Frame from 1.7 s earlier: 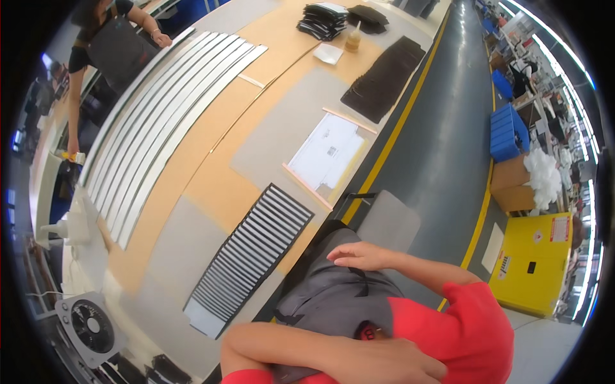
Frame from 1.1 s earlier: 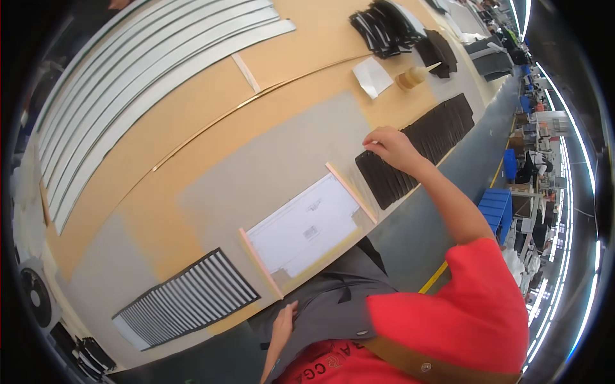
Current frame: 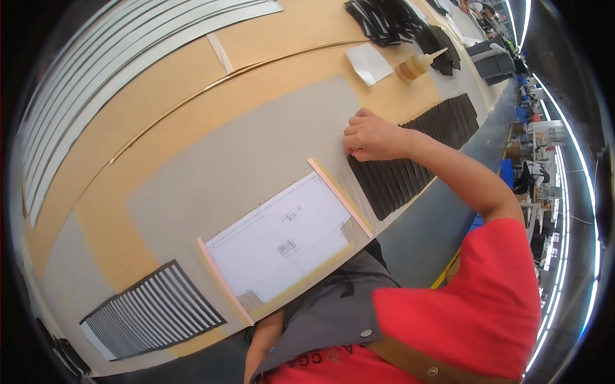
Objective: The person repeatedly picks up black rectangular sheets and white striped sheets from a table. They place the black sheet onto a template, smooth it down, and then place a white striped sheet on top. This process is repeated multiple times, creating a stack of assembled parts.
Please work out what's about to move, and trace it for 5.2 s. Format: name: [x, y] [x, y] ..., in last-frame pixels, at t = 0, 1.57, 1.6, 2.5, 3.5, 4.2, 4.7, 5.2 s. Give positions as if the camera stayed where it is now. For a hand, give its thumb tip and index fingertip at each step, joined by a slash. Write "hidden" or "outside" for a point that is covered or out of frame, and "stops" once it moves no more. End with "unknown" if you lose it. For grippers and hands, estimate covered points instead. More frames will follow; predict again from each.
black notched sheet: [376, 184] [378, 182] [378, 182] [337, 181] [301, 221] [313, 219] [304, 217] [304, 216]
left hand: [277, 280]/[272, 276] [352, 170]/[334, 145] [352, 162]/[328, 140] [301, 166]/[293, 151] [254, 209]/[242, 185] [282, 212]/[284, 193] [303, 217]/[311, 200] [304, 217]/[312, 199]
right hand: [356, 152]/[358, 151] [354, 140]/[354, 136] [354, 140]/[355, 137] [400, 134]/[393, 123] [340, 234]/[336, 219] [337, 229]/[336, 211] [349, 222]/[343, 208] [341, 226]/[338, 212]

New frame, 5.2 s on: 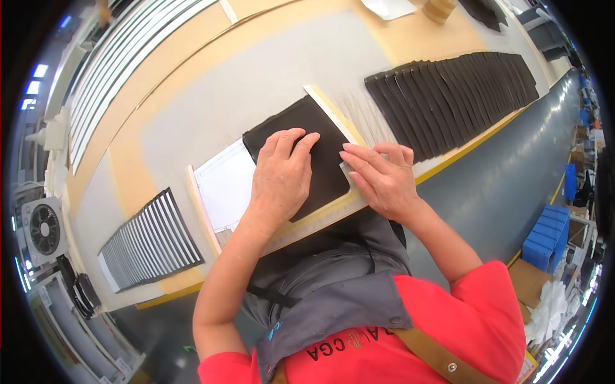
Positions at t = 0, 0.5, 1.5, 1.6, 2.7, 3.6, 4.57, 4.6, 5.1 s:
black sheet with white backing: [108, 273] [108, 273] [108, 273] [108, 273] [118, 260] [75, 296] outside outside [216, 373]
left hand: [304, 156]/[313, 134] [311, 144]/[316, 116] [307, 141]/[306, 116] [299, 166]/[295, 140] [116, 272]/[113, 273] [72, 302]/[70, 298] outside outside [229, 345]/[189, 329]
right hand: [353, 174]/[348, 155] [362, 171]/[357, 151] [349, 153]/[343, 141] [354, 148]/[347, 137] [302, 126]/[294, 109] [298, 145]/[281, 130] [247, 360]/[182, 327] [250, 361]/[191, 336] [249, 340]/[251, 334]

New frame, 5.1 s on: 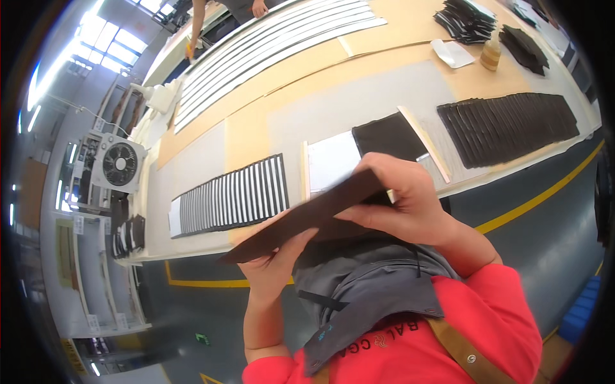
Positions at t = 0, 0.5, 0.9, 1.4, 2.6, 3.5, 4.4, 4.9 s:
black sheet with white backing: [307, 217] [353, 243] [360, 244] [356, 182] [330, 151] [339, 150] stops
left hand: [311, 235]/[287, 207] [321, 262]/[308, 258] [314, 281]/[317, 279] [338, 212]/[334, 191] [318, 174]/[319, 171] [327, 169]/[328, 168] [329, 172]/[329, 171] [330, 172]/[331, 173]
right hand: [342, 212]/[349, 197] [373, 237]/[376, 220] [383, 241]/[383, 221] [376, 203]/[378, 183] [397, 204]/[390, 175] stops

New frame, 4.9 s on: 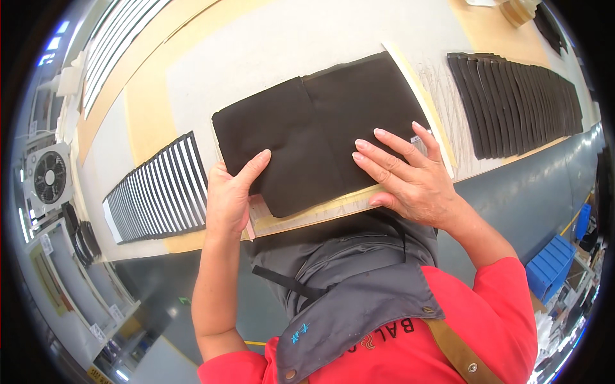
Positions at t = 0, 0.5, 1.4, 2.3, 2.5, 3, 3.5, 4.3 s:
black sheet with white backing: [279, 145] [279, 144] [276, 145] [268, 148] [282, 146] [283, 147] [289, 147] [291, 146]
left hand: [267, 153]/[269, 147] [267, 149]/[266, 145] [266, 151]/[266, 146] [263, 150]/[263, 145] [277, 150]/[275, 142] [274, 149]/[274, 144] [253, 161]/[245, 144] [249, 157]/[239, 145]

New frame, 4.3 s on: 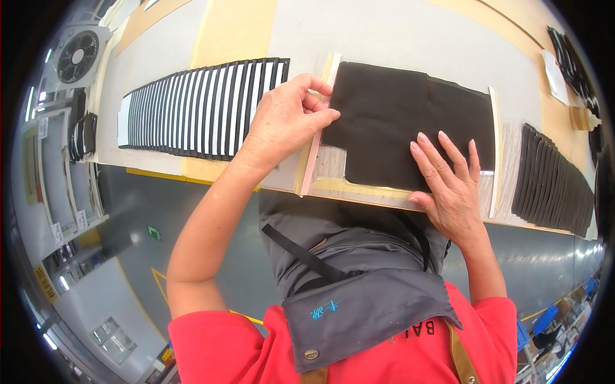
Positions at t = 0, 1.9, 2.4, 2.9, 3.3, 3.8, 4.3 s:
left hand: [332, 113]/[324, 98] [332, 113]/[324, 94] [333, 112]/[324, 93] [334, 112]/[322, 89] [335, 114]/[331, 96] [323, 122]/[347, 104] [337, 120]/[347, 97]

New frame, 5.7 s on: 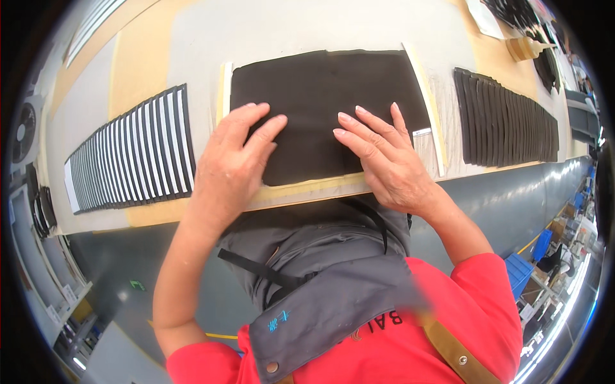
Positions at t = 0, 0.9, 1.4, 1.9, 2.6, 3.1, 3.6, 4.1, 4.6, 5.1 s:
left hand: [266, 146]/[280, 118] [311, 98]/[324, 71] [312, 106]/[330, 78] [305, 168]/[315, 148] [322, 179]/[326, 166] [315, 174]/[324, 163] [318, 173]/[325, 164] [320, 174]/[327, 164] [315, 167]/[325, 163] [317, 165]/[319, 159]
right hand: [371, 157]/[339, 133] [371, 163]/[349, 140] [368, 170]/[348, 147] [383, 168]/[364, 150] [373, 174]/[356, 163] [369, 174]/[354, 164] [406, 147]/[386, 166] [408, 129]/[394, 158] [380, 173]/[367, 160] [365, 189]/[351, 167]

